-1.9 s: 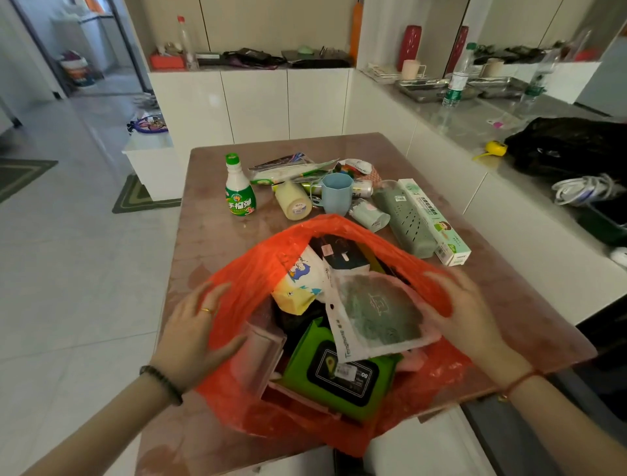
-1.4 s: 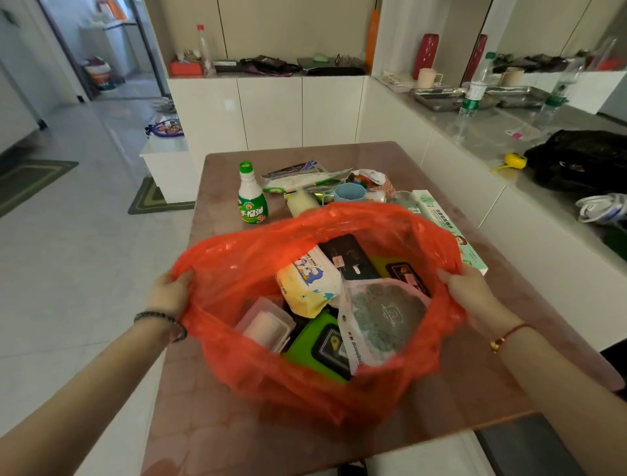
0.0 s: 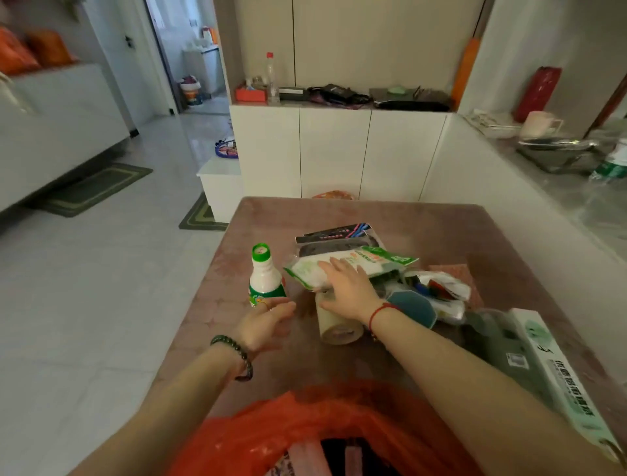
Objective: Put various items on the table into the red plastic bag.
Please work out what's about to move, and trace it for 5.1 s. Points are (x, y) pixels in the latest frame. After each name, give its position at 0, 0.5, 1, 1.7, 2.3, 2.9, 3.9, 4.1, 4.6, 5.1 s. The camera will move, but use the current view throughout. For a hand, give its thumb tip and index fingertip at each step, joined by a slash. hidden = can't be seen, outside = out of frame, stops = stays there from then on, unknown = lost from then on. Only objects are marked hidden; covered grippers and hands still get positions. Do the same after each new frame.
red plastic bag: (323, 437) (323, 437) (323, 437) (323, 437) outside outside (343, 457) (341, 464) outside outside
green and white pack of disposable gloves: (351, 265) (344, 233) (269, 246) (268, 395) outside outside hidden hidden hidden outside
black eye mask packet: (366, 282) (366, 282) (367, 276) (260, 377) outside outside outside stops
light blue mug: (411, 307) (411, 307) (411, 307) (411, 307) (411, 307) (411, 307) (411, 307) (405, 313) (348, 435) outside
left hand: (296, 304)/(295, 301) (275, 256)/(300, 278) (257, 262)/(269, 245) (223, 468)/(278, 375) outside unknown
right hand: (319, 298)/(320, 261) (372, 231)/(361, 215) (361, 299)/(363, 271) outside outside outside (414, 327)/(412, 304) (395, 330)/(409, 327) outside/(378, 461) outside

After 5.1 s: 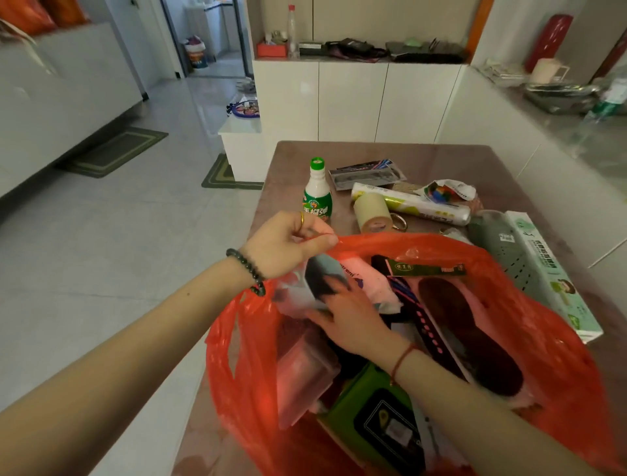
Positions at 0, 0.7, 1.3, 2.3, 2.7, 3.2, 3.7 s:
red plastic bag: (402, 363) (364, 343) (364, 343) (385, 362) (380, 368) (371, 334) (371, 334)
light blue mug: (315, 283) (320, 312) stops
beige mug with gold ring handle: (373, 213) (373, 213) (372, 215) (373, 323) (359, 335) (379, 320) (379, 320)
left hand: (335, 238)/(338, 241) (345, 193)/(343, 201) (371, 189)/(354, 197) (354, 237)/(352, 235) (356, 298)/(356, 289) (357, 205)/(357, 207) (422, 197)/(417, 199)
right hand: (303, 309)/(315, 307) (400, 199)/(406, 194) (366, 206)/(389, 203) (361, 369)/(382, 281) (362, 355)/(351, 297) (482, 227)/(479, 216) (448, 259)/(466, 230)

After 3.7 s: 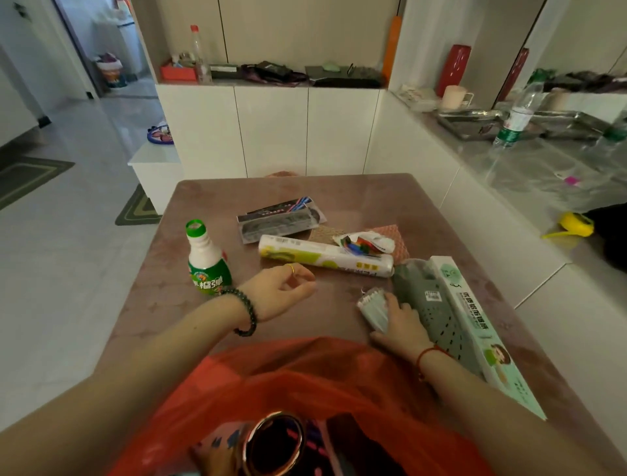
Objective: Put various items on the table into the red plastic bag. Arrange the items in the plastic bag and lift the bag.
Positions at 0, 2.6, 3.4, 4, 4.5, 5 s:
red plastic bag: (304, 412) (304, 412) (304, 412) (304, 412) (308, 438) (309, 368)
white bottle with green cap and label: (207, 260) (210, 265) (234, 242) outside (267, 471) (280, 424)
left hand: (318, 281)/(316, 278) (47, 403)/(73, 405) (210, 341)/(174, 243) outside outside unknown
right hand: (370, 334)/(387, 292) (188, 274)/(195, 221) (155, 214)/(177, 167) outside outside outside

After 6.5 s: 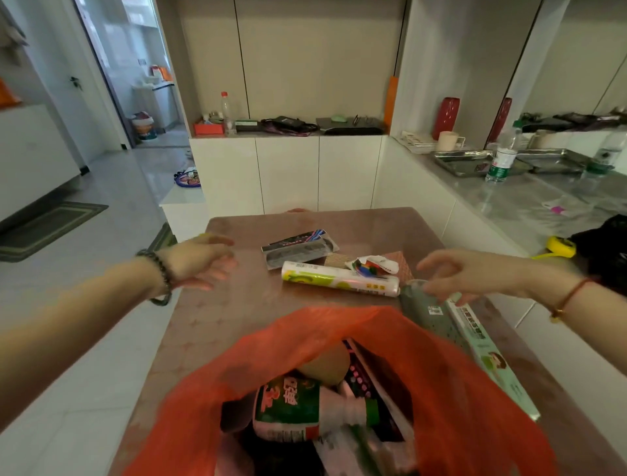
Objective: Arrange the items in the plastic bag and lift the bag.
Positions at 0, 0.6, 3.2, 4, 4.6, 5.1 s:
white packet with colorful contents: (373, 266) (367, 254) (320, 422) (325, 399) stops
pink and brown scouring cloths: (396, 265) (341, 258) (379, 381) (382, 367) stops
left hand: (231, 250)/(239, 242) (321, 245)/(322, 259) (322, 384)/(327, 383) outside/(274, 435) outside outside
right hand: (419, 289)/(414, 271) (380, 245)/(374, 247) (386, 386)/(390, 365) outside outside outside

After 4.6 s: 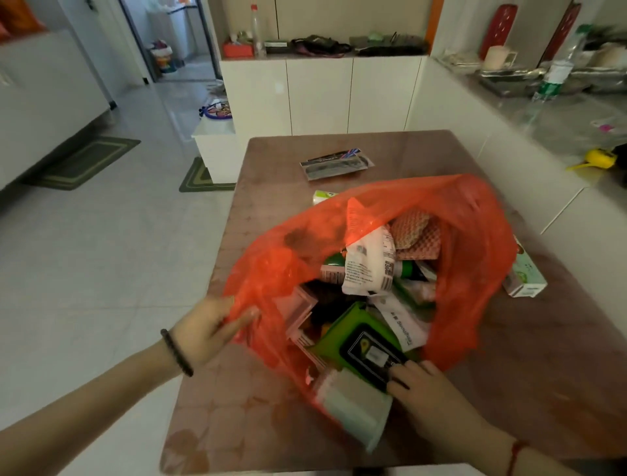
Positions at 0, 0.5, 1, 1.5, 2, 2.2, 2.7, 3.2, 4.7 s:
red plastic bag: (372, 290) (364, 287) (371, 268) (379, 263) (369, 281) (361, 281) (359, 253) hidden (356, 283)
black eye mask packet: (335, 164) (335, 164) (335, 164) (335, 164) (335, 164) (335, 164) (335, 164) (336, 161) (375, 301)
small pale green and clear container: (353, 405) (334, 402) (311, 274) (307, 238) (309, 241) (313, 244) (313, 244) hidden hidden
left hand: (262, 304)/(263, 329) (248, 296)/(256, 319) (247, 205)/(258, 229) (246, 166)/(258, 186) (250, 212)/(243, 226) (245, 255)/(242, 256) (298, 124)/(292, 124) (320, 152)/(305, 160) (381, 263)/(381, 244)
right hand: (410, 414)/(391, 404) (321, 437)/(312, 372) (309, 240)/(318, 224) (307, 210)/(317, 210) (308, 247)/(320, 222) (340, 231)/(330, 220) (400, 152)/(399, 137) (350, 154)/(369, 146) (474, 187)/(459, 185)

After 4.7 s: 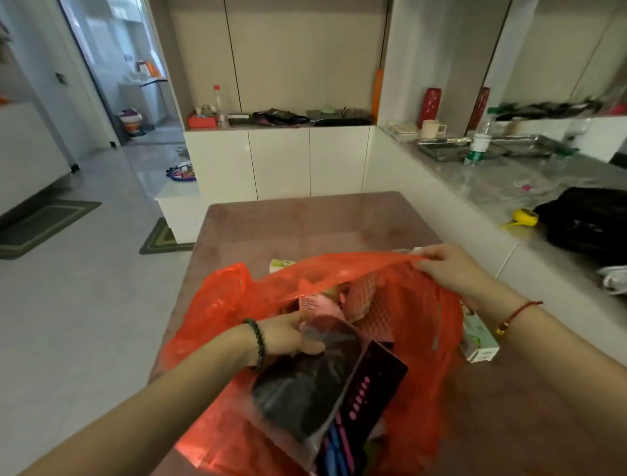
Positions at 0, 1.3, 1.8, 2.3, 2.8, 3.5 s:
red plastic bag: (313, 363) (299, 340) (299, 340) (299, 340) (348, 368) (338, 346)
black eye mask packet: (328, 393) (290, 323) stops
white and lime cling film roll: (284, 266) (284, 266) (316, 258) (346, 179) (276, 355) (281, 413)
left hand: (329, 352)/(330, 326) (287, 207)/(287, 229) (282, 232)/(285, 231) (269, 389)/(275, 372) (199, 428)/(200, 424) (164, 323)/(172, 322)
right hand: (412, 264)/(400, 261) (356, 244)/(355, 232) (348, 266)/(346, 257) (348, 250)/(342, 203) (321, 405)/(326, 343) outside/(405, 405)

